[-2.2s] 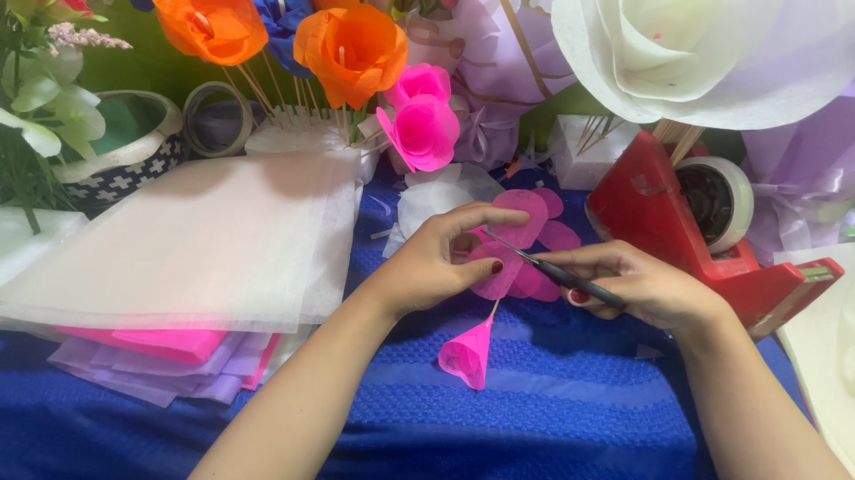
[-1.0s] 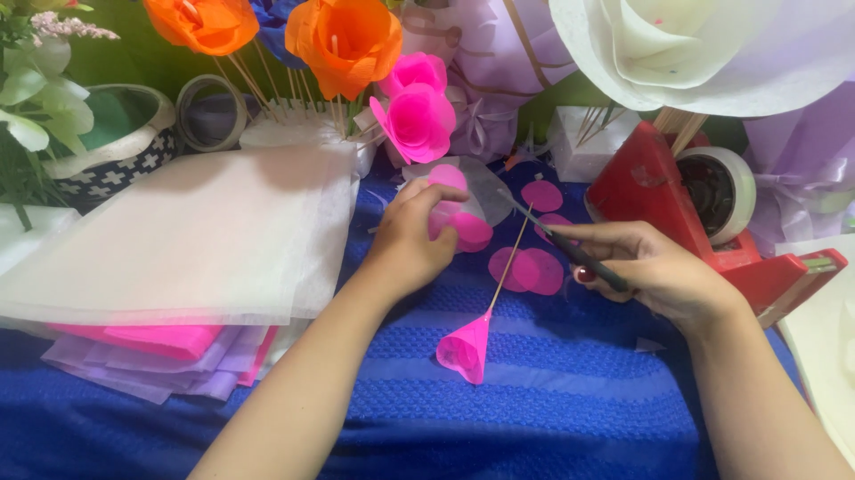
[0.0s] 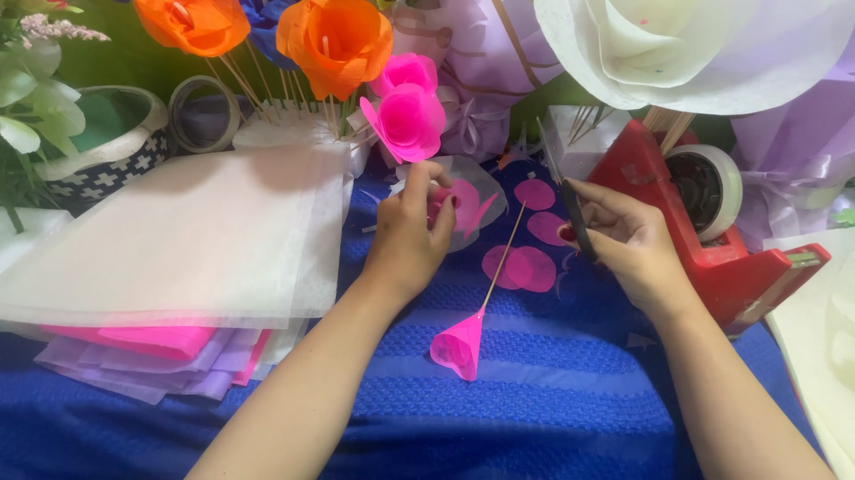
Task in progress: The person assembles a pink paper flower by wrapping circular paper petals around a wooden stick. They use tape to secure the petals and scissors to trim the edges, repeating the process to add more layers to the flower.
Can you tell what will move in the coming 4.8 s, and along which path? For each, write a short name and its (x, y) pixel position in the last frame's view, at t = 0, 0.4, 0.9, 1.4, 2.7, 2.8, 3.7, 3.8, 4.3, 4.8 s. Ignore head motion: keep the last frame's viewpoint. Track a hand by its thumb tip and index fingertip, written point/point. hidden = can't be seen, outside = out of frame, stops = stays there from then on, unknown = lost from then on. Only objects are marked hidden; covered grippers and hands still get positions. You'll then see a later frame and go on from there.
black-handled scissors: (570, 203) (551, 221) (557, 228) (557, 251) (547, 265) (546, 266) (545, 272) (544, 272) (550, 258) (549, 220)
round pink paper petal: (454, 200) (445, 196) (479, 201) (482, 198) (507, 224) (507, 224) (509, 231) (509, 232) (485, 201) (436, 182)
round pink paper petal: (470, 217) (464, 228) (482, 258) (478, 254) (496, 280) (496, 280) (496, 284) (495, 285) (477, 259) (426, 248)
left hand: (448, 203)/(444, 186) (463, 214)/(465, 186) (477, 228)/(482, 176) (481, 240)/(495, 196) (495, 263)/(521, 223) (494, 263)/(522, 223) (489, 271)/(526, 232) (490, 272)/(526, 231) (474, 249)/(503, 200) (429, 199)/(444, 164)
right hand: (564, 230)/(564, 178) (551, 244)/(541, 200) (577, 256)/(540, 228) (575, 263)/(534, 236) (569, 280)/(526, 252) (566, 283)/(525, 252) (569, 290)/(528, 259) (567, 290)/(529, 259) (572, 280)/(535, 242) (551, 246)/(567, 225)

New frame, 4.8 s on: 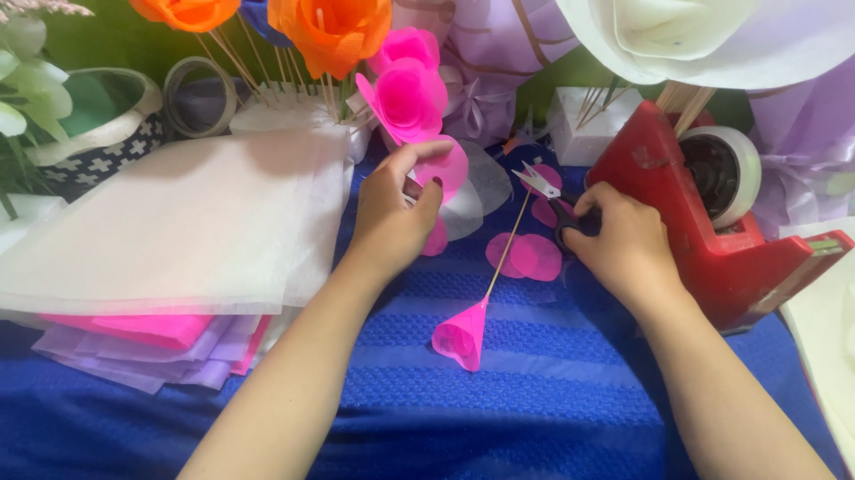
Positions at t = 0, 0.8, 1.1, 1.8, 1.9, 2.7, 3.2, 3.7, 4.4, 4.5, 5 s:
black-handled scissors: (558, 207) (526, 197) stops
pink paper flower on wooden stick: (462, 335) (459, 332) (569, 271) (525, 172) (506, 187) (489, 156) (492, 188) (486, 199) (478, 220) stops
round pink paper petal: (441, 167) (439, 168) (448, 165) (470, 164) (474, 164) (466, 151) (506, 168) (476, 186) (483, 216) stops
left hand: (433, 185)/(449, 148) (421, 152)/(418, 159) (434, 153)/(429, 161) (477, 167)/(471, 136) (482, 172)/(488, 142) (455, 159)/(481, 138) (474, 175)/(502, 155) (483, 209)/(510, 174) (479, 226)/(515, 198) (490, 225)/(515, 195) (475, 221)/(504, 197)
right hand: (559, 234)/(577, 213) (489, 277)/(475, 282) (522, 252)/(509, 243) (554, 190)/(543, 186) (550, 192)/(543, 182) (565, 191)/(551, 188) (559, 208)/(550, 205) (556, 215)/(541, 214) (547, 226)/(534, 224) (548, 226)/(533, 225) (542, 225)/(527, 221)

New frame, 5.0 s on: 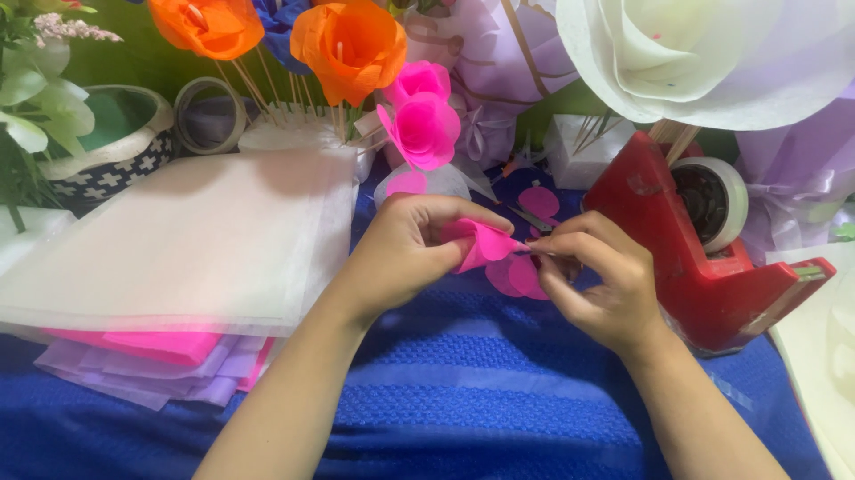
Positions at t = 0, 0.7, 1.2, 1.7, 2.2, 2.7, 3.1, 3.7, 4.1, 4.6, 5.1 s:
pink paper flower on wooden stick: (484, 245) (465, 224) (491, 250) (516, 264) (527, 266) (520, 275) (527, 287) (532, 257) (501, 238) (436, 238) (468, 235)
left hand: (482, 244)/(510, 222) (450, 217)/(475, 214) (481, 240)/(505, 246) (511, 285)/(527, 266) (544, 288)/(540, 287) (534, 300)/(540, 291) (533, 317)/(549, 306) (529, 280)/(539, 271) (495, 228)/(513, 221) (437, 212)/(467, 201) (472, 226)/(480, 215)
right hand: (546, 249)/(531, 245) (781, 238)/(769, 281) (814, 284)/(833, 326) (801, 288)/(792, 301) (652, 291)/(650, 271) (558, 267)/(545, 255) (544, 249)/(548, 229) (550, 260)/(528, 233) (556, 225)/(537, 185) (602, 241)/(586, 222) (532, 282)/(531, 274)

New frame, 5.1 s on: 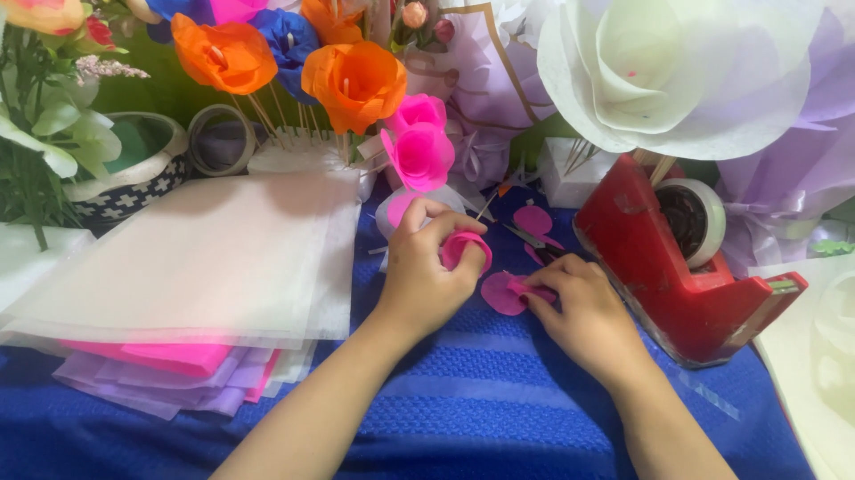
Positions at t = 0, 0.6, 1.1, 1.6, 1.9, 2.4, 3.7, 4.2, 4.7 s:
pink paper flower on wooden stick: (465, 252) (480, 251) (506, 256) (481, 250) (487, 264) (517, 266) (520, 288) (516, 286) (509, 280)
round pink paper petal: (534, 289) (552, 248) (546, 252) (535, 251) (566, 236) (536, 250) (535, 285) (530, 286) (521, 282)
left hand: (469, 244)/(476, 234) (468, 246)/(479, 235) (490, 260)/(488, 201) (468, 250)/(484, 231) (479, 248)/(499, 247) (519, 272)/(508, 281) (531, 281)/(519, 276) (531, 284)/(520, 271) (514, 271)/(511, 259)
right hand: (527, 297)/(526, 289) (546, 261)/(540, 252) (540, 249)/(525, 231) (547, 259)/(528, 249) (563, 245)/(553, 236) (535, 255)/(530, 256) (528, 279)/(532, 256) (529, 270)/(526, 258) (525, 267)/(525, 255)

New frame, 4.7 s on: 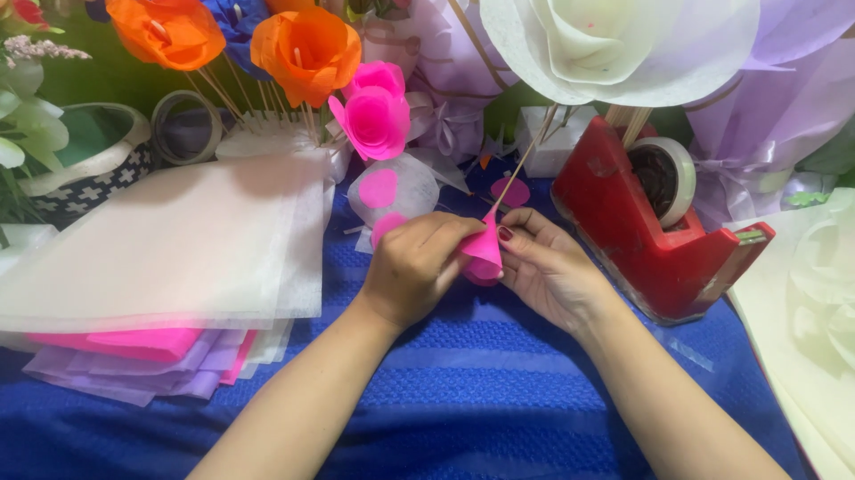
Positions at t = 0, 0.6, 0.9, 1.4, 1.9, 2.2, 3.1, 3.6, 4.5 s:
pink paper flower on wooden stick: (482, 249) (464, 232) (465, 241) (465, 243) (451, 235) (453, 238) (445, 229) (443, 225) (440, 218)
round pink paper petal: (485, 244) (469, 213) (475, 234) (475, 239) (460, 234) (462, 235) hidden hidden hidden
left hand: (486, 238)/(482, 227) (465, 222)/(461, 218) (468, 225)/(474, 217) (468, 228)/(472, 220) (457, 226)/(469, 211) (454, 231)/(468, 221) (448, 215)/(453, 212) (447, 210)/(452, 209) (428, 212)/(443, 205)
right hand: (499, 235)/(500, 223) (488, 239)/(492, 203) (494, 231)/(484, 210) (490, 238)/(479, 227) (495, 244)/(468, 229) (503, 242)/(473, 230) (499, 248)/(483, 242) (546, 219)/(536, 206) (758, 252)/(755, 285)

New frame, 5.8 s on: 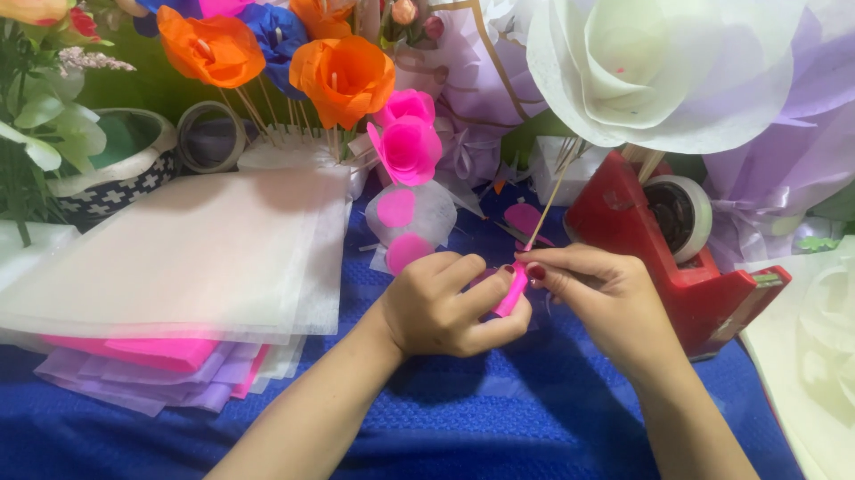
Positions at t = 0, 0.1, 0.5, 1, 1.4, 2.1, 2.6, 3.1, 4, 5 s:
pink paper flower on wooden stick: (509, 289) (509, 290) (516, 302) (505, 276) (496, 276) (467, 246) (468, 260) (479, 278) (482, 270) (479, 269)
round pink paper petal: (484, 280) (484, 280) (484, 280) hidden hidden (494, 287) (519, 271) (496, 256) (487, 256) (483, 255)
left hand: (509, 282)/(516, 307) (509, 285)/(516, 305) (529, 303)/(517, 309) (514, 272)/(519, 286) (498, 259)/(507, 234) (463, 235)/(466, 226) (469, 248)/(481, 241) (479, 265)/(485, 215) (476, 262)/(477, 252) (477, 257)/(479, 251)
right hand: (536, 275)/(522, 258) (531, 274)/(519, 258) (520, 270)/(495, 237) (525, 264)/(501, 232) (515, 241)/(507, 226) (490, 304)/(501, 277) (512, 280)/(518, 273) (513, 265)/(498, 256) (516, 266)/(494, 253) (508, 270)/(492, 252)

